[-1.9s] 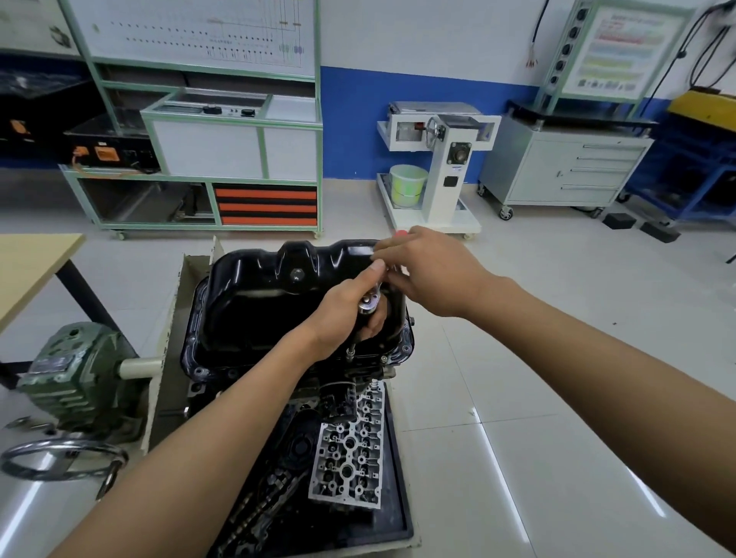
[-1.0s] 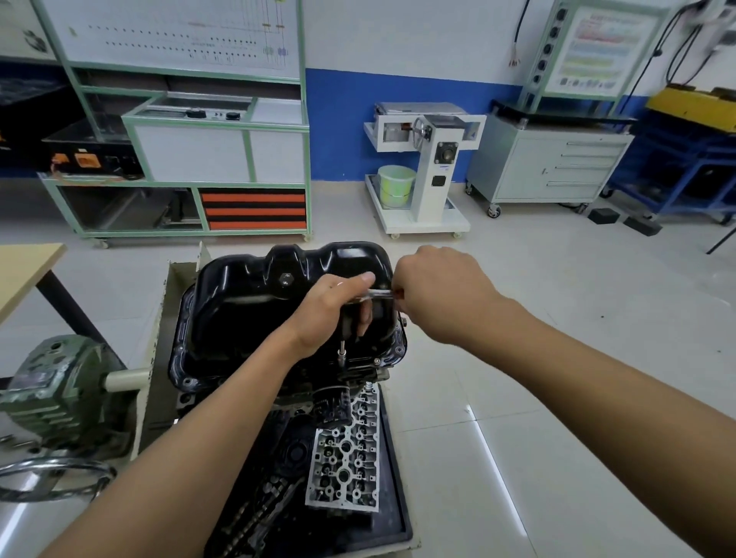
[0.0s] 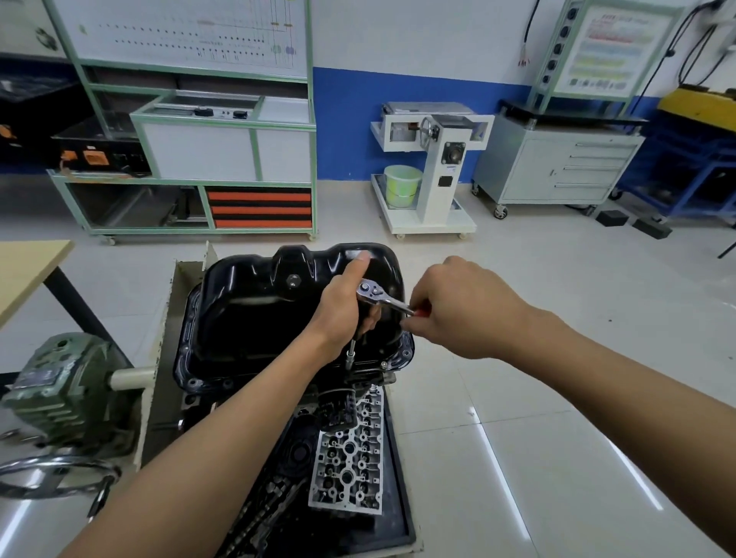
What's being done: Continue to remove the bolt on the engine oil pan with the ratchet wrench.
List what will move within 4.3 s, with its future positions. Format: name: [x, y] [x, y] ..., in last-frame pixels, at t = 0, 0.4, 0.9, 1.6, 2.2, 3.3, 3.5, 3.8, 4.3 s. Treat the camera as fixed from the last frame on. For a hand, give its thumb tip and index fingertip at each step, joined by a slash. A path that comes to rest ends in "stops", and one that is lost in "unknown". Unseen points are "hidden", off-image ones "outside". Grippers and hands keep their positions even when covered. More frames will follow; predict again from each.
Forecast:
red-handled ratchet wrench with socket extension: [389, 300] [373, 315] [367, 296] [377, 311] [385, 296] [391, 296] [386, 283] [380, 286] [378, 317]
left hand: [367, 254]/[378, 313] [360, 256]/[365, 313] [374, 251]/[379, 298] [360, 255]/[362, 305] [396, 277]/[390, 324] [371, 263]/[377, 314] [380, 267]/[387, 320] [379, 263]/[383, 318] [355, 249]/[368, 308]
right hand: [399, 317]/[428, 323] [364, 345]/[419, 352] [375, 269]/[349, 267] [377, 358]/[411, 357] [406, 266]/[376, 262] [428, 309]/[422, 305] [413, 261]/[392, 263] [406, 261]/[385, 261] [382, 372]/[413, 369]

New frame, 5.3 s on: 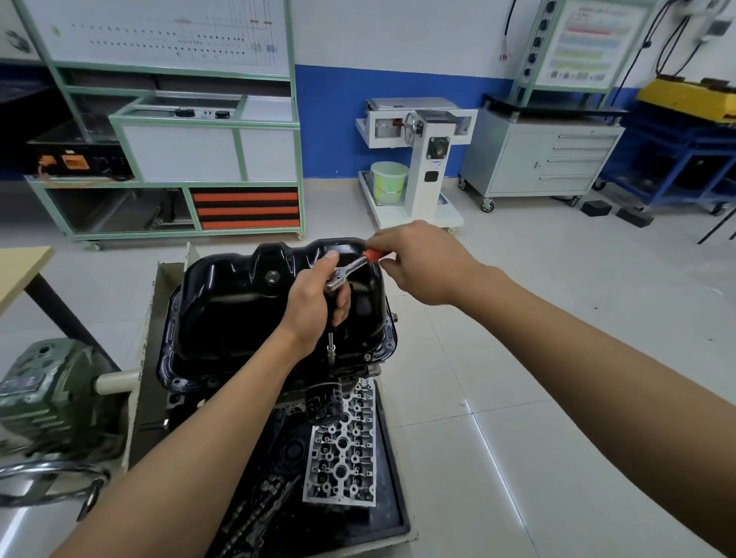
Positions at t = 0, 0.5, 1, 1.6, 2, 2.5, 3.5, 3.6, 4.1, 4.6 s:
red-handled ratchet wrench with socket extension: [348, 270] [352, 307] [362, 282] [364, 287] [347, 320] [364, 270] [366, 296] [376, 285] [354, 276] [350, 317]
left hand: [336, 254]/[340, 302] [331, 249]/[343, 299] [342, 244]/[367, 311] [325, 243]/[350, 310] [326, 247]/[348, 309] [359, 272]/[361, 313] [354, 266]/[352, 313] [369, 279]/[354, 323] [341, 263]/[345, 309] [334, 259]/[349, 309]
right hand: [384, 256]/[374, 263] [360, 356]/[391, 361] [402, 260]/[383, 268] [403, 285]/[402, 281] [336, 378]/[385, 365] [388, 252]/[370, 258] [399, 312]/[418, 314] [408, 274]/[402, 275] [382, 265]/[392, 270] [336, 346]/[388, 364]

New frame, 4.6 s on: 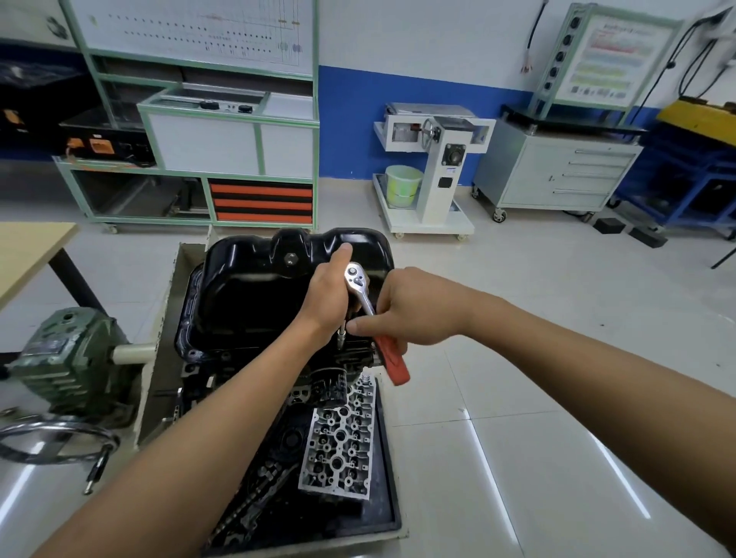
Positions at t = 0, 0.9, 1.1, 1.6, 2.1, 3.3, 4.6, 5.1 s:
red-handled ratchet wrench with socket extension: [363, 298] [375, 283] [386, 275] [398, 273] [400, 277] [397, 272] [397, 271] [404, 265]
left hand: [351, 243]/[362, 291] [345, 346]/[337, 348] [347, 341]/[339, 349] [344, 337]/[339, 351] [344, 341]/[339, 346] [349, 339]/[337, 346] [343, 343]/[344, 355] [343, 340]/[340, 346]
right hand: [349, 323]/[397, 342] [349, 307]/[392, 301] [361, 297]/[389, 298] [384, 287]/[427, 295] [383, 291]/[406, 300] [383, 285]/[392, 284] [383, 287]/[399, 289] [389, 281]/[406, 281]

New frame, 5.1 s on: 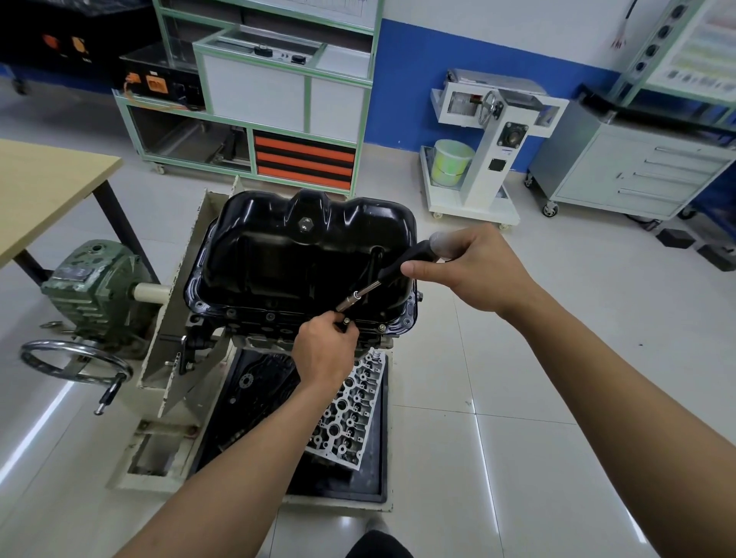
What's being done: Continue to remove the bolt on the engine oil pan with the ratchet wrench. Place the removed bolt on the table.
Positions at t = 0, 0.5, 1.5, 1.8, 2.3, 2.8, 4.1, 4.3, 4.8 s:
red-handled ratchet wrench with socket extension: [425, 250] [428, 251] [404, 229] [256, 181] outside outside outside [168, 194] [395, 252]
small metal bolt: [346, 321] [347, 322] [323, 309] [186, 282] outside outside hidden hidden hidden
left hand: [351, 317]/[347, 322] [350, 319]/[347, 327] [331, 307]/[330, 313] [197, 288]/[189, 279] outside outside outside [161, 236]/[186, 218] [394, 290]/[377, 268]
right hand: [405, 265]/[426, 268] [405, 268]/[437, 281] [383, 249]/[423, 263] [224, 196]/[240, 197] outside outside outside [104, 216]/[142, 228] [375, 266]/[392, 268]

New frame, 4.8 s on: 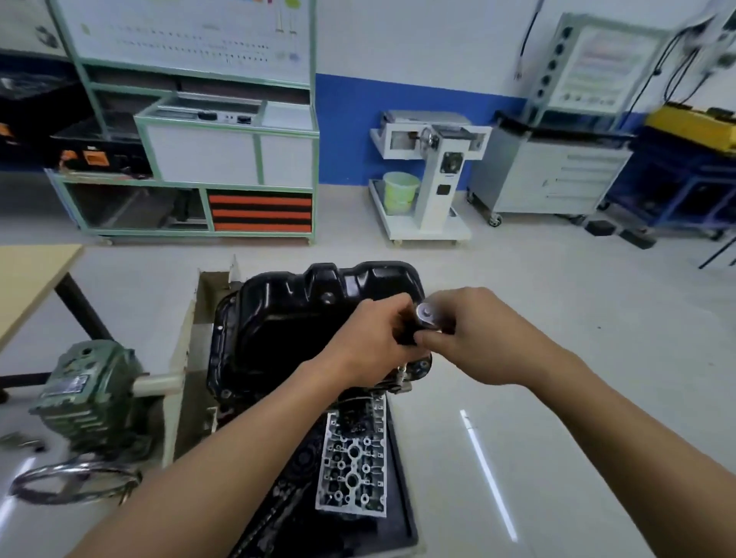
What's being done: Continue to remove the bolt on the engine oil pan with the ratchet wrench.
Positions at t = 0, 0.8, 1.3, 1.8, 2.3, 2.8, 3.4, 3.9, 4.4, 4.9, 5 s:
red-handled ratchet wrench with socket extension: [427, 315] [438, 319] [422, 325] [429, 334] [442, 332] [441, 323] [446, 325] [445, 333] [438, 328] [449, 321] [443, 322]
left hand: [428, 347]/[414, 333] [428, 344]/[424, 334] [436, 350]/[441, 325] [436, 357]/[429, 346] [433, 341]/[428, 340] [440, 353]/[446, 340] [443, 335]/[443, 326] [445, 358]/[446, 348] [442, 350]/[434, 338] [437, 348]/[452, 329] [434, 349]/[444, 340]
right hand: [415, 333]/[429, 331] [430, 327]/[445, 341] [423, 334]/[429, 332] [438, 319]/[423, 320] [453, 364]/[450, 344] [454, 318]/[432, 321] [452, 341]/[454, 327] [467, 329]/[432, 337] [436, 337]/[438, 336] [478, 314]/[446, 320] [467, 318]/[431, 325]

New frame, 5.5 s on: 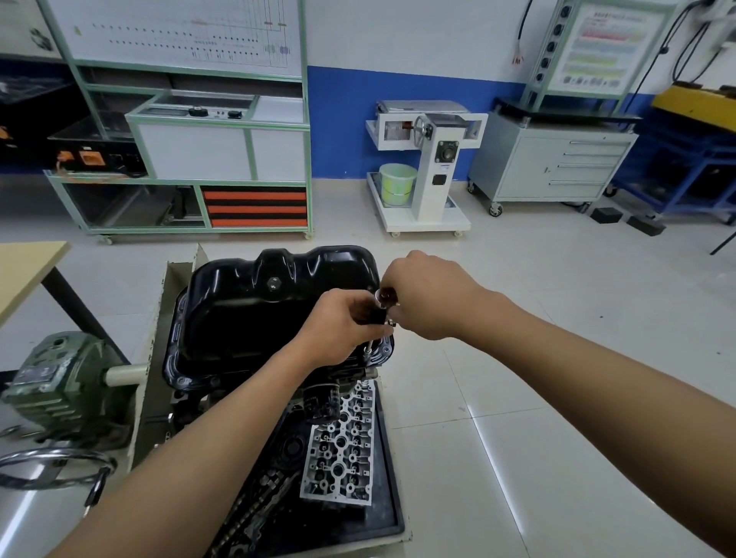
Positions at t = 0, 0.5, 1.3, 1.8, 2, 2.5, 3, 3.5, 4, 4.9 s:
red-handled ratchet wrench with socket extension: [386, 298] [387, 302] [398, 317] [390, 302] [387, 302] [389, 299] [386, 299] [383, 299] [394, 321] [380, 299]
right hand: [396, 303]/[401, 301] [391, 315]/[400, 311] [380, 309]/[414, 301] [400, 304]/[380, 300] [409, 293]/[365, 300] [386, 304]/[410, 296] [387, 308]/[406, 301] [403, 301]/[364, 300] [368, 302]/[411, 305] [380, 304]/[400, 295]

